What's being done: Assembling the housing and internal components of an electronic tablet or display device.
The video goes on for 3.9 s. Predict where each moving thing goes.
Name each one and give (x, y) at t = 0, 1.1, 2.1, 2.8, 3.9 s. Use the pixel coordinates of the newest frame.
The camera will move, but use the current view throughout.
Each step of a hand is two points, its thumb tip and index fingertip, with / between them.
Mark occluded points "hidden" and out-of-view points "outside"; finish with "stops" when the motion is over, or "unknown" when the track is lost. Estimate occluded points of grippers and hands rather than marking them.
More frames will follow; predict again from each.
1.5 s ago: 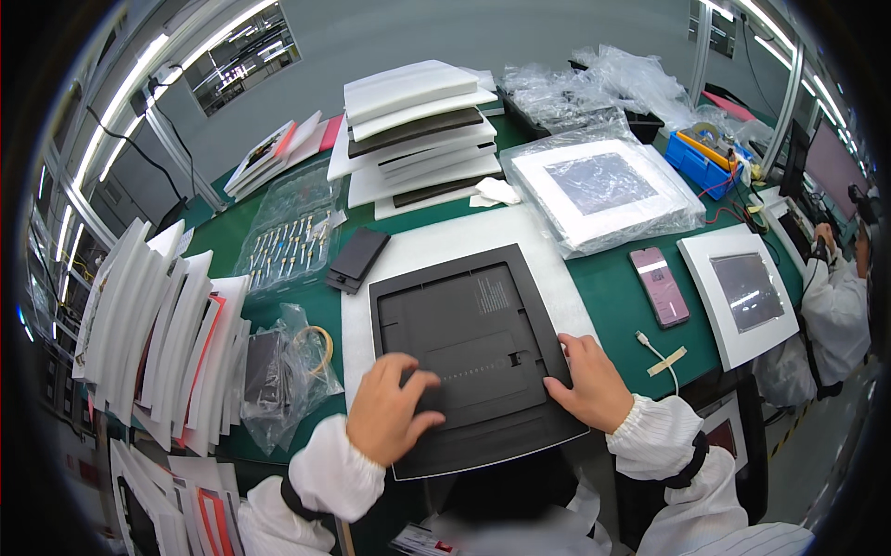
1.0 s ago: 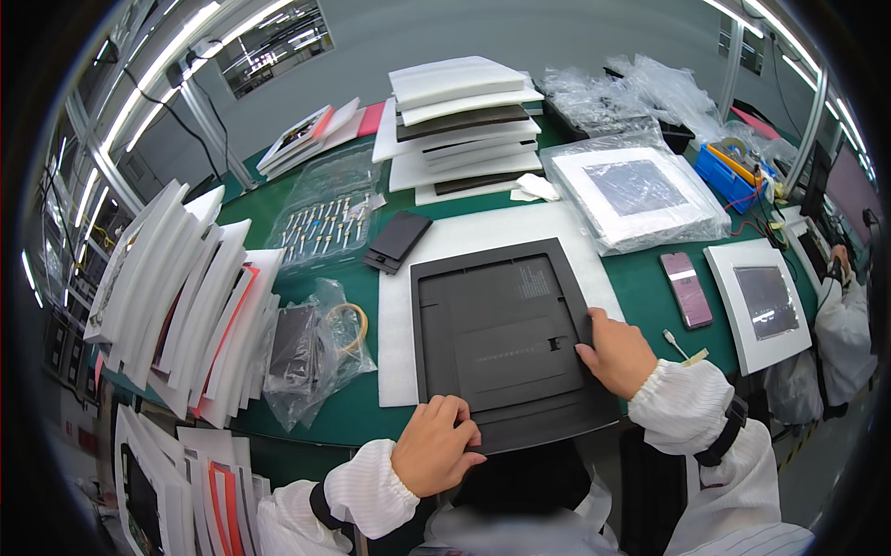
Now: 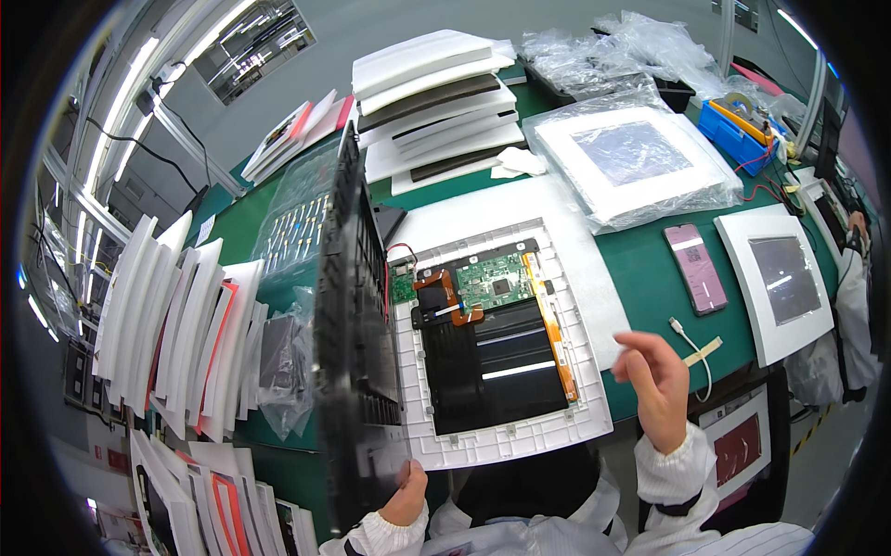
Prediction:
right hand: (627, 355)/(618, 339) (647, 373)/(643, 372) (650, 375)/(645, 374) (652, 375)/(648, 375) (637, 365)/(630, 364)

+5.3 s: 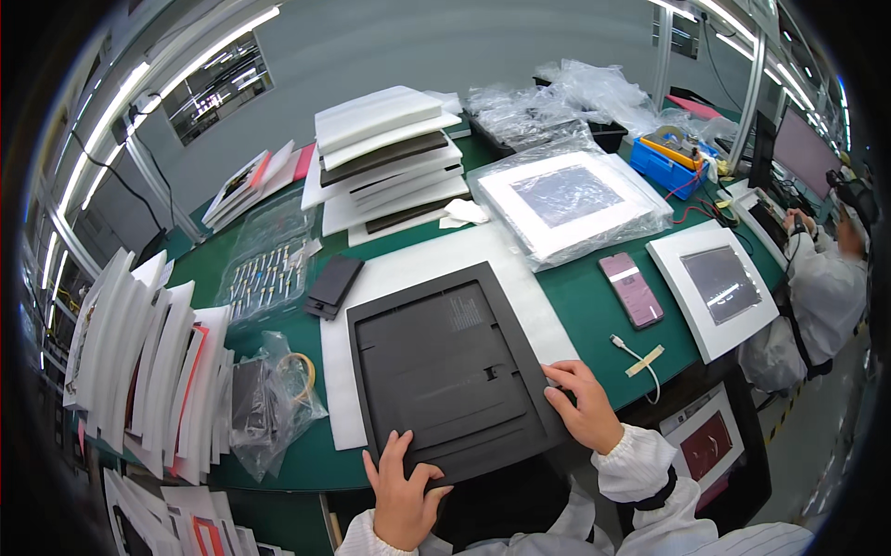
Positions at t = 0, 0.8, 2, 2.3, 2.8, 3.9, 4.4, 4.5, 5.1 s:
small black kickstand plate: (454, 386) (464, 375) (452, 403) (455, 393) hidden hidden hidden hidden (435, 380)
left hand: (446, 490)/(434, 480) (475, 365)/(445, 321) (483, 371)/(473, 338) (472, 374)/(485, 368) (457, 398)/(485, 373) (463, 394)/(482, 378) (465, 394)/(486, 376) (461, 396)/(482, 378) (421, 372)/(440, 361)
right hand: (550, 393)/(545, 370) (517, 393)/(536, 354) (517, 397)/(534, 357) (518, 396)/(534, 355) (516, 400)/(531, 361) (522, 403)/(535, 361) (522, 403)/(535, 359) (523, 404)/(536, 360) (517, 394)/(532, 359)

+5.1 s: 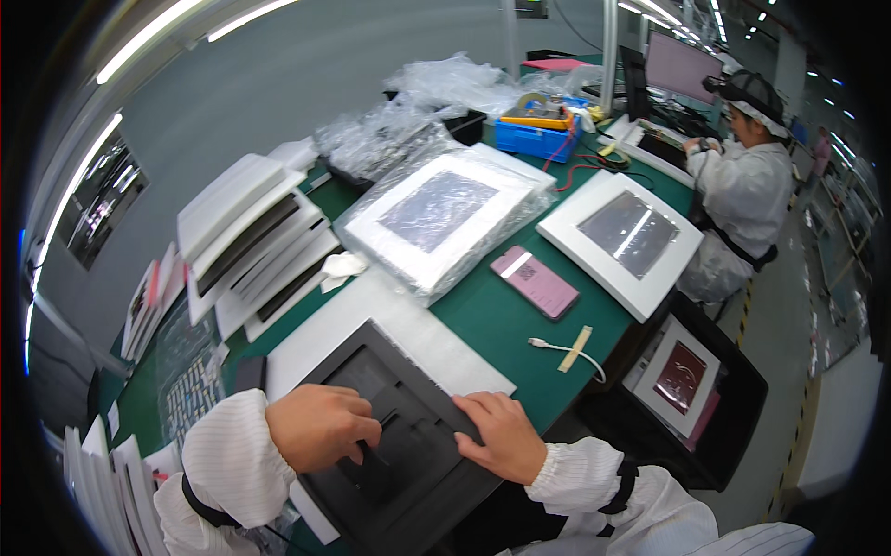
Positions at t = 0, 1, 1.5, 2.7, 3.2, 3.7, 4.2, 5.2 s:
black plastic back cover: (397, 442) (389, 441) (392, 437) (399, 427) (393, 426) (401, 429) (381, 434) (495, 318)
small black kickstand plate: (379, 452) (438, 256) stops
left hand: (355, 462)/(367, 445) (292, 453)/(272, 437) (306, 368)/(301, 380) (513, 511)/(512, 491) (440, 535)/(399, 509) (429, 535)/(426, 531) (463, 546)/(458, 532) (507, 474)/(498, 472)
right hand: (460, 438)/(459, 400) (497, 271)/(498, 265) (470, 502)/(464, 497) (392, 344)/(389, 319) (455, 359)/(471, 350) (455, 356)/(467, 348) (476, 531)/(417, 486) (533, 444)/(552, 413)

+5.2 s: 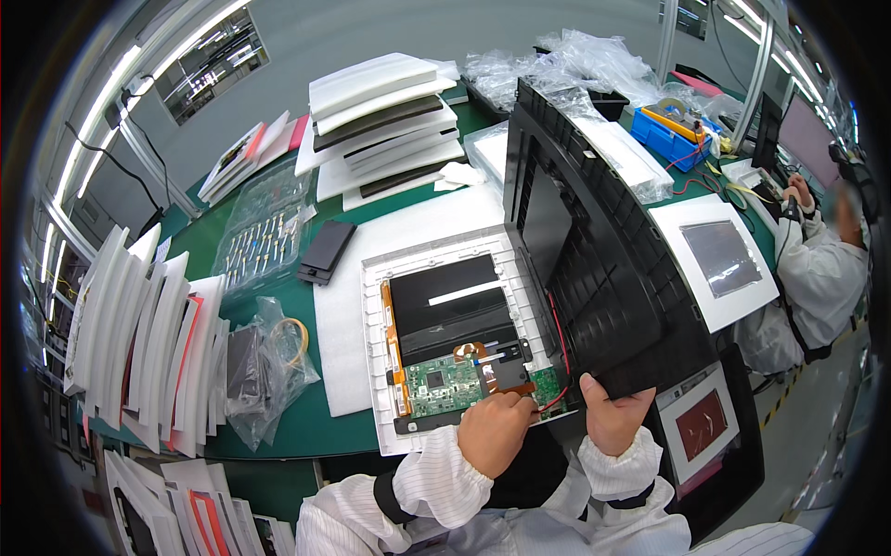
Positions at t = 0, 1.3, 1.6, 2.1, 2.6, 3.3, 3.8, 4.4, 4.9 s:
black plastic back cover: (596, 257) (535, 269) (525, 259) (586, 243) (608, 236) (596, 234) (597, 244) stops
white display housing with screen and circuit boards: (452, 341) (452, 341) (452, 341) (457, 342) (439, 339) (416, 325) (421, 323) stops
left hand: (535, 417)/(528, 411) (546, 421)/(545, 393) (451, 431)/(451, 405) (394, 439)/(397, 433) (386, 450)/(392, 433) (349, 425)/(354, 409) (347, 423)/(354, 408) (347, 412)/(356, 398) (353, 413)/(357, 394)
right hand: (578, 391)/(609, 365) (564, 386)/(564, 347) (569, 387)/(568, 351) (594, 364)/(615, 337) (597, 366)/(620, 347) (601, 331)/(631, 290) (604, 337)/(644, 300) (600, 349)/(631, 310) (603, 347)/(630, 307)

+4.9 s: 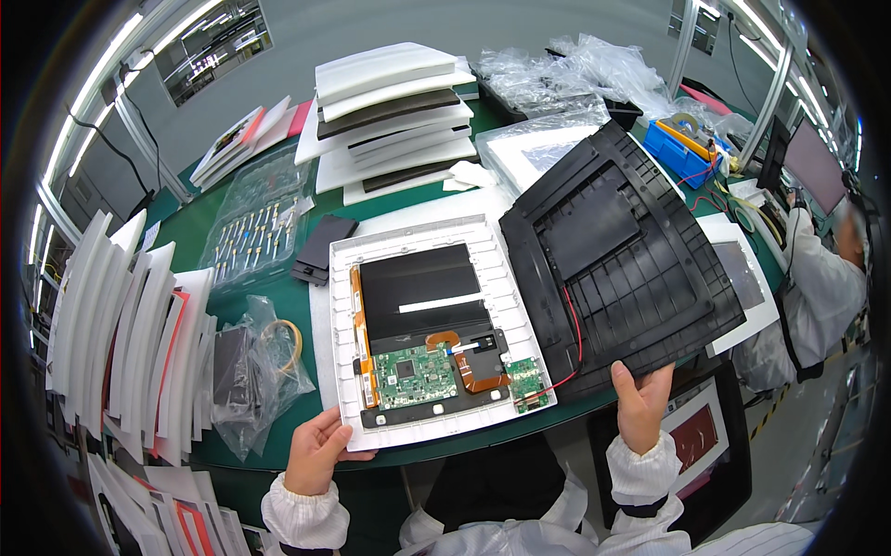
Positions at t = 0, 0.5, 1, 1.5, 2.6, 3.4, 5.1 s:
black plastic back cover: (618, 264) (615, 261) (611, 262) (612, 264) (568, 242) (540, 248) (489, 270)
left hand: (351, 427)/(355, 405) (350, 420)/(354, 401) (345, 414)/(349, 393) (339, 416)/(342, 398) (545, 368)/(538, 365) (554, 377)/(553, 367) (363, 440)/(342, 402)
right hand: (619, 368)/(647, 328) (623, 362)/(647, 323) (623, 358)/(646, 321) (606, 365)/(631, 322) (579, 366)/(586, 339) (568, 365)/(577, 322) (584, 361)/(563, 327)

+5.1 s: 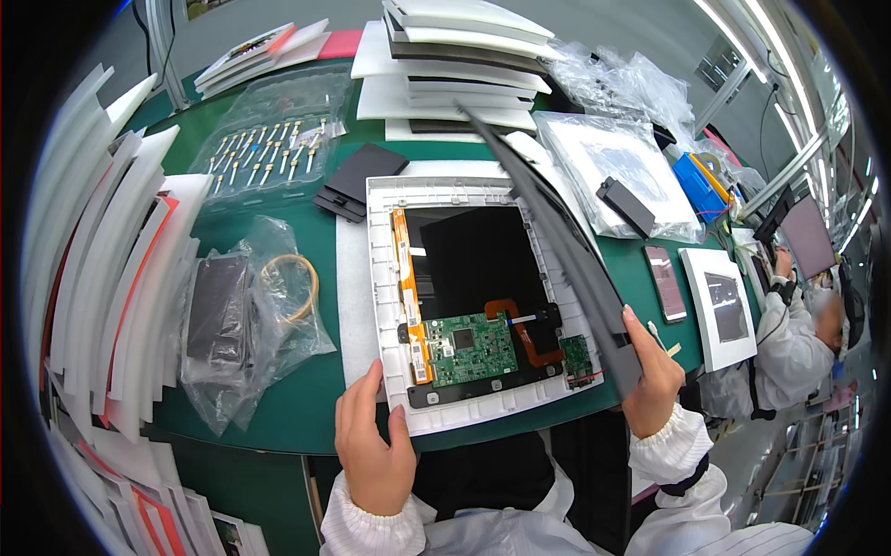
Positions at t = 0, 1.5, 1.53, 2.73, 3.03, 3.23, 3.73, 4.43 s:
black plastic back cover: (564, 243) (724, 442) (714, 443) (732, 321) (623, 262) (581, 278) (577, 294) (581, 283)
white display housing with screen and circuit boards: (480, 299) (530, 331) (530, 331) (415, 313) (366, 340) (350, 349) stops
left hand: (390, 414)/(372, 365) (540, 430)/(561, 368) (458, 349)/(449, 297) (349, 448)/(298, 411) (362, 464)/(311, 447) (364, 463)/(319, 451) (362, 490)/(304, 489) (463, 264)/(462, 260)
right hand: (636, 349)/(634, 314) (704, 525)/(735, 454) (696, 528)/(730, 459) (730, 416)/(755, 369) (658, 327)/(663, 319) (622, 339)/(619, 315) (625, 359)/(616, 331) (621, 344)/(620, 333)

